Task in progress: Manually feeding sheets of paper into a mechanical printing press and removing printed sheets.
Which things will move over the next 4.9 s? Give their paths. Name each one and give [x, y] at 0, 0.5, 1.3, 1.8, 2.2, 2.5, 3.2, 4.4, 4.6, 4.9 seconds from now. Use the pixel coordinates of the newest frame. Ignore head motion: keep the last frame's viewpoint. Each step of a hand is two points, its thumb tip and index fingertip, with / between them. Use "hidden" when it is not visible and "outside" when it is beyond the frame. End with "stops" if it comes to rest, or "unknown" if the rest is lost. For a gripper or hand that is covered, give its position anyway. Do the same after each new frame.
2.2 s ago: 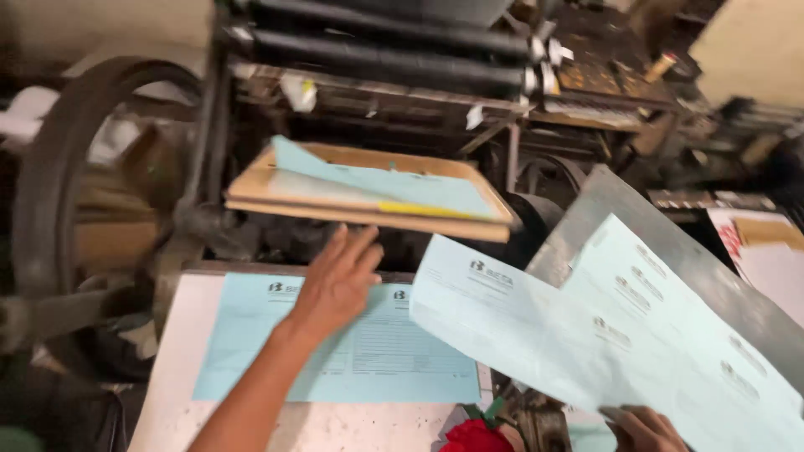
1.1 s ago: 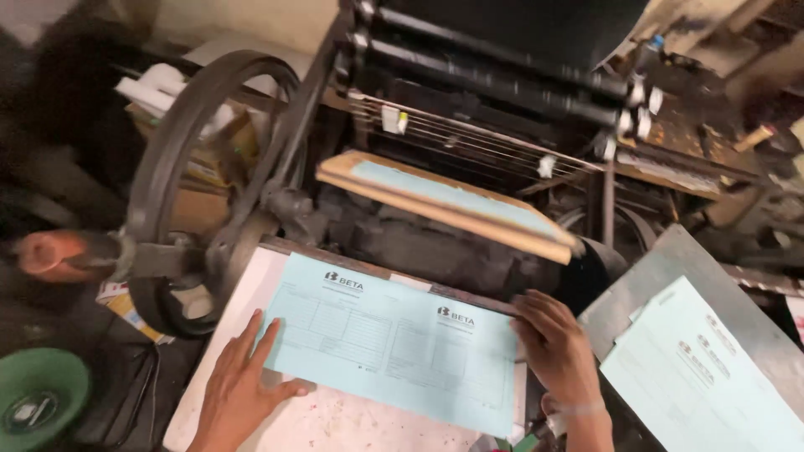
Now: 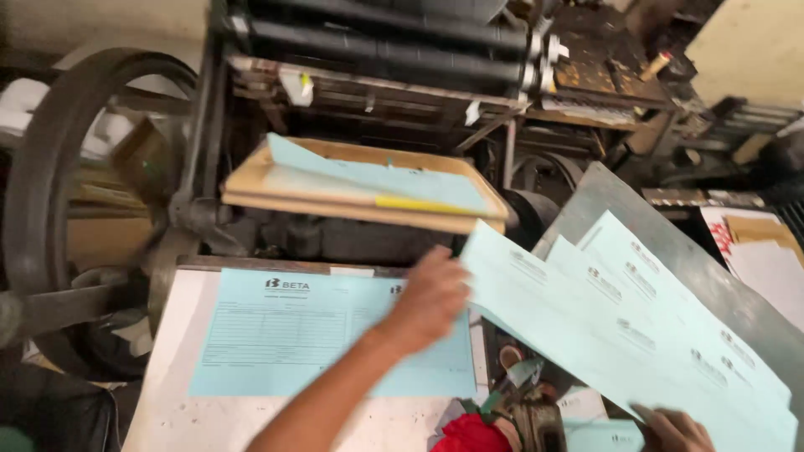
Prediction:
light blue printed sheet: [377, 180] [373, 260] [341, 324] [352, 336] [352, 336] [352, 336] hidden hidden hidden hidden
light blue printed sheet: [580, 326] [425, 227] hidden hidden [388, 192] [373, 201] [305, 333] [331, 347] stops
light blue printed sheet: hidden [635, 336] [635, 336] [634, 382] [537, 332] [465, 260] [366, 201] [380, 185] [380, 206] [367, 262]
light blue printed sheet: hidden hidden hidden hidden hidden [628, 331] [628, 331] [518, 307] [493, 294] [419, 225]
left hand: [461, 302]/[462, 298] [267, 274]/[275, 254] [254, 394]/[213, 345] [386, 345]/[379, 299] [392, 295]/[405, 275] [319, 250]/[306, 215] [231, 405]/[198, 348] [391, 295]/[394, 291] [337, 258]/[330, 213] [251, 296]/[272, 271]
right hand: [641, 416]/[634, 397] [499, 261]/[492, 256] [504, 317]/[531, 279] [575, 386]/[567, 366] [603, 428]/[594, 411] [556, 330]/[544, 319] [431, 250]/[424, 228] [575, 401]/[569, 383] [584, 373]/[575, 358] [502, 262]/[493, 257]

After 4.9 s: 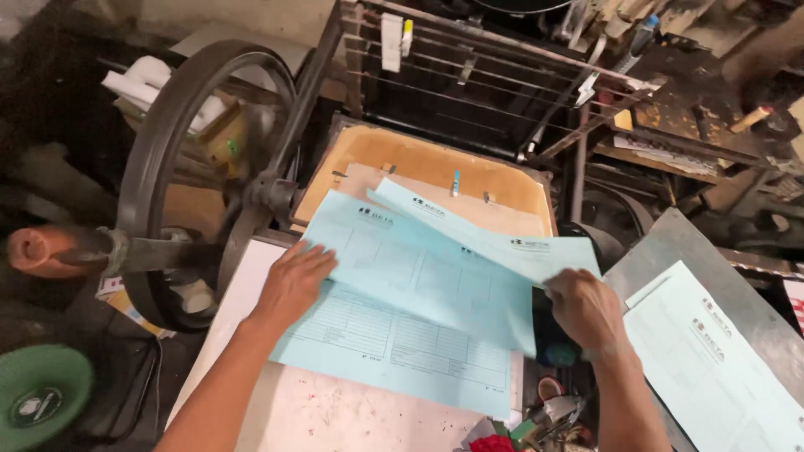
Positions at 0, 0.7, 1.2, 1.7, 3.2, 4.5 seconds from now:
light blue printed sheet: [421, 270] [393, 334] [397, 336] [397, 336] hidden hidden
light blue printed sheet: [484, 241] hidden hidden [393, 363] stops
light blue printed sheet: [722, 383] [722, 383] [745, 424] [586, 355] hidden [397, 319]
light blue printed sheet: hidden hidden hidden hidden [736, 436] [443, 227]
left hand: [310, 283]/[332, 263] [304, 382]/[281, 326] [378, 338]/[366, 297] [450, 292]/[457, 271] [276, 373]/[264, 311] [274, 330]/[300, 305]
right hand: [558, 293]/[548, 286] [574, 319]/[588, 302] [652, 406]/[662, 394] outside [650, 414]/[669, 397] [529, 265]/[527, 258]

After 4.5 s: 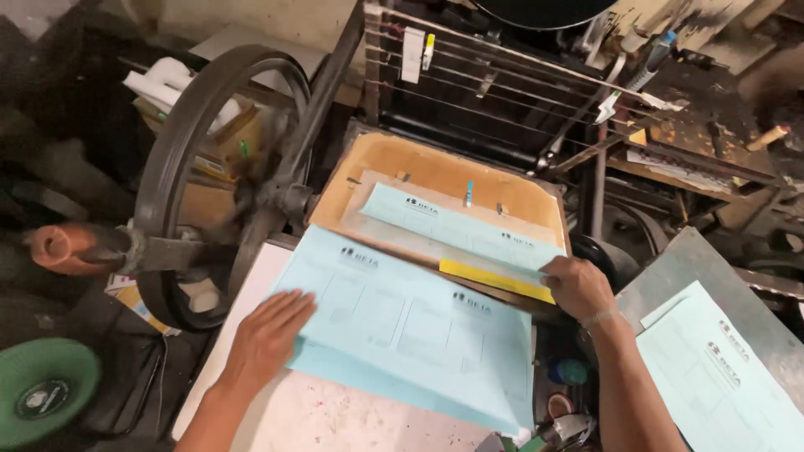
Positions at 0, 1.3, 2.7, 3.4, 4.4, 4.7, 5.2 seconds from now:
light blue printed sheet: [408, 324] [413, 343] hidden hidden hidden hidden hidden
light blue printed sheet: [459, 232] hidden [405, 352] [438, 352] hidden hidden hidden
light blue printed sheet: [729, 395] [649, 430] hidden hidden [427, 341] [402, 344] [408, 352]
light blue printed sheet: hidden hidden [737, 442] outside [463, 237] [450, 226] [455, 226]
light blue printed sheet: hidden hidden hidden hidden [733, 406] [733, 406] [712, 410]
left hand: [284, 328]/[311, 304] [520, 400]/[546, 386] [316, 403]/[292, 322] [475, 380]/[481, 344] [293, 346]/[320, 327] [309, 382]/[280, 315] [310, 382]/[292, 311]
right hand: [546, 276]/[543, 269] [578, 431]/[569, 405] [539, 325]/[542, 300] [638, 440]/[637, 419] [547, 278]/[543, 272] [514, 277]/[513, 253] [657, 434]/[690, 423]

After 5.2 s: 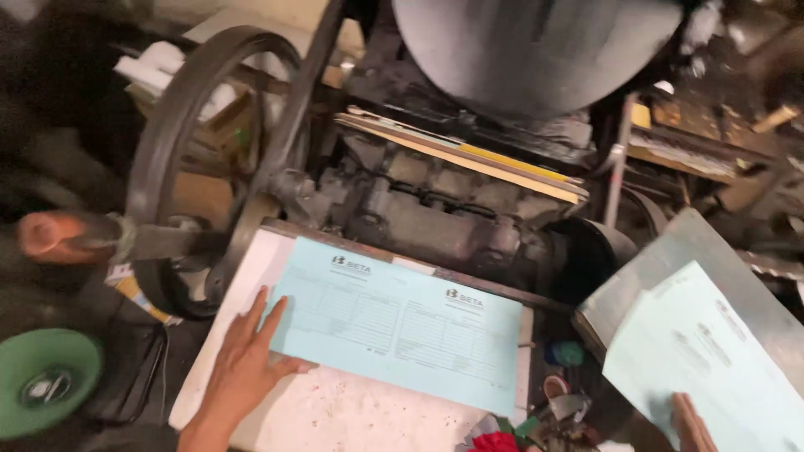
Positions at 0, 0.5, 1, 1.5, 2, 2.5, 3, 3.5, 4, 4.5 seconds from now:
light blue printed sheet: [446, 209] [451, 208] [456, 208] [393, 344] [386, 323] [398, 342] [398, 342] [398, 342] hidden hidden
light blue printed sheet: [703, 383] [656, 416] [537, 299] [445, 205] [451, 204] [458, 203] [465, 202] [411, 297] [390, 333] [405, 329]
light blue printed sheet: hidden hidden hidden [734, 397] [734, 397] [731, 442] [589, 359] [459, 223] [440, 182] [443, 191]
light blue printed sheet: hidden hidden hidden hidden hidden hidden hidden [681, 353] [681, 353] [683, 393]
left hand: [307, 365]/[287, 296] [528, 382]/[541, 376] [394, 245]/[393, 209] [281, 349]/[300, 324] [292, 368]/[272, 322] [453, 362]/[461, 316] [435, 257]/[446, 228] [297, 296]/[319, 278] [300, 379]/[270, 311] [332, 339]/[311, 282]
right hand: [651, 410]/[682, 398] [590, 437]/[583, 413] [624, 384]/[615, 376] [517, 248]/[513, 241] [604, 358]/[656, 337] [615, 411]/[614, 384] [640, 447]/[646, 440] [550, 263]/[545, 258] [526, 293]/[528, 272] [642, 436]/[659, 426]

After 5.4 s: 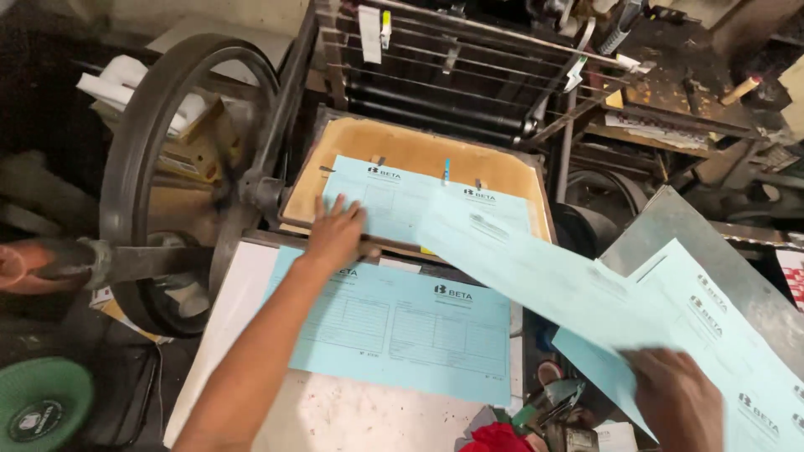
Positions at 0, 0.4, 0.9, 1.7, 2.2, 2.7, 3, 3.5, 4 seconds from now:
light blue printed sheet: [421, 201] [378, 334] [381, 329] [377, 336] [377, 336] hidden hidden hidden hidden
light blue printed sheet: [553, 282] [416, 201] hidden hidden [415, 202] [377, 349] [374, 323] [373, 332] [373, 332]
light blue printed sheet: hidden [614, 361] [614, 361] [583, 338] [480, 266] [418, 212] [420, 206] [424, 196] [429, 184]
light blue printed sheet: hidden hidden hidden hidden hidden [691, 359] [691, 359] [714, 412] [584, 353]
left hand: [380, 249]/[370, 203] [250, 361]/[275, 332] [288, 380]/[264, 327] [454, 305]/[464, 306] [351, 247]/[347, 223] [259, 380]/[274, 353] [288, 392]/[257, 321] [301, 376]/[268, 314] [468, 322]/[478, 314]
right hand: [637, 367]/[622, 352] [504, 235]/[501, 228] [519, 342]/[530, 309] [603, 417]/[595, 397] [561, 328]/[548, 320] [472, 243]/[467, 237] [526, 277]/[531, 260] [661, 413]/[671, 397] [605, 426]/[598, 405]

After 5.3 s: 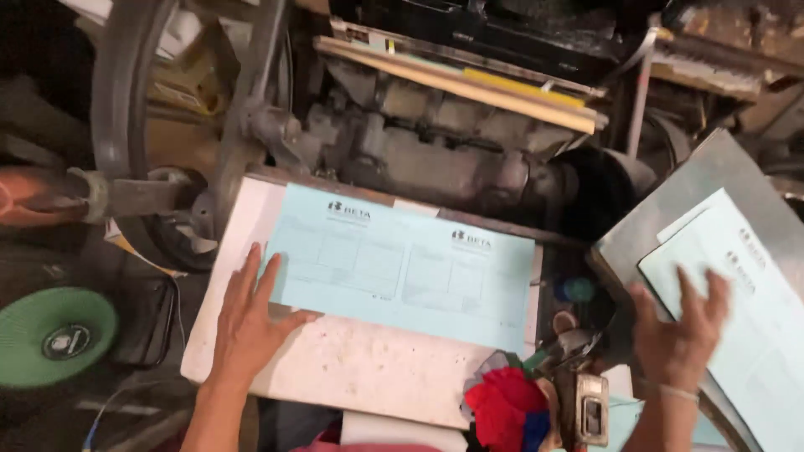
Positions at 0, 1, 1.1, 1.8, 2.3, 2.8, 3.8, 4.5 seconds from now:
light blue printed sheet: hidden [454, 140] [447, 142] [386, 293] [384, 278] [400, 292] hidden hidden
light blue printed sheet: [741, 320] [592, 288] [554, 252] [431, 148] hidden hidden [392, 301] [393, 277]
light blue printed sheet: hidden hidden hidden [723, 301] [752, 370] [658, 349] [437, 151] hidden
light blue printed sheet: hidden hidden hidden hidden hidden hidden [716, 306] [740, 372]
left hand: [315, 319]/[274, 257] [442, 196]/[443, 166] [410, 184]/[406, 139] [290, 325]/[264, 268] [293, 328]/[261, 273] [525, 330]/[570, 312] [265, 310]/[289, 285] [306, 322]/[270, 272]
right hand: [630, 289]/[679, 270] [652, 373]/[651, 361] [643, 341]/[641, 329] [510, 190]/[506, 173] [637, 350]/[700, 332] [577, 361]/[573, 332] [516, 184]/[510, 180] [642, 358]/[694, 346]

